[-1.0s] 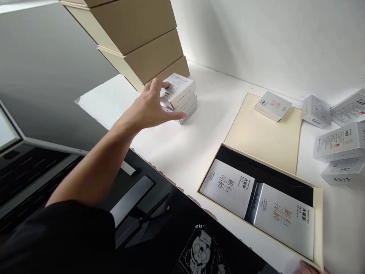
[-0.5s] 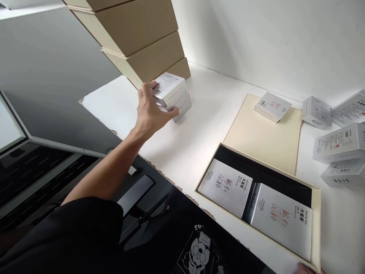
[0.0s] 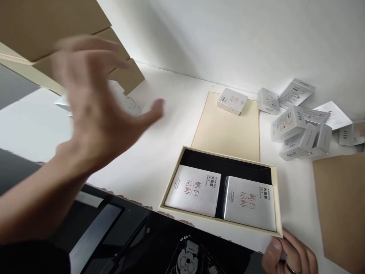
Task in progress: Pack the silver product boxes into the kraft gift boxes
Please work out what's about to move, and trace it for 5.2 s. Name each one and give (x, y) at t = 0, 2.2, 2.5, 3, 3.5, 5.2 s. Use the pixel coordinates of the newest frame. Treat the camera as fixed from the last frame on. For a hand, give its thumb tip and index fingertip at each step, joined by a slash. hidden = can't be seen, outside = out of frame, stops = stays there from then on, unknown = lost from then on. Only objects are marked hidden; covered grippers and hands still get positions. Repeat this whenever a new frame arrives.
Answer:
silver product box: (288, 123) (296, 121) (270, 105) (147, 123) (148, 122) (164, 112)
left hand: (161, 105)/(134, 61) (297, 136)/(280, 118) (259, 113)/(279, 88) (119, 137)/(156, 129) (154, 139)/(143, 120) (178, 124)/(165, 89)

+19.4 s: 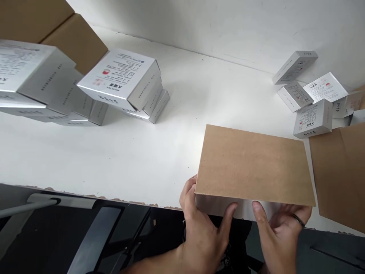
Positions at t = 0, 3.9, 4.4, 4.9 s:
silver product box: (145, 97) (145, 97) (120, 78) (285, 154)
kraft gift box: (255, 167) (253, 140) stops
left hand: (228, 200)/(202, 179) (182, 111)/(150, 74) (140, 94)/(71, 60) (273, 176)/(283, 136)

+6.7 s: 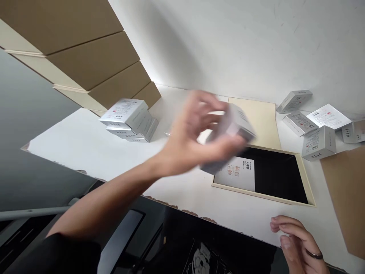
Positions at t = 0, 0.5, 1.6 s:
silver product box: (190, 129) (190, 129) (318, 172)
silver product box: (228, 137) (289, 179) hidden
left hand: (248, 129)/(226, 109) (300, 196)/(289, 169) (319, 197)/(342, 149)
right hand: (283, 235)/(278, 231) (274, 233)/(270, 231) (263, 221)/(260, 218)

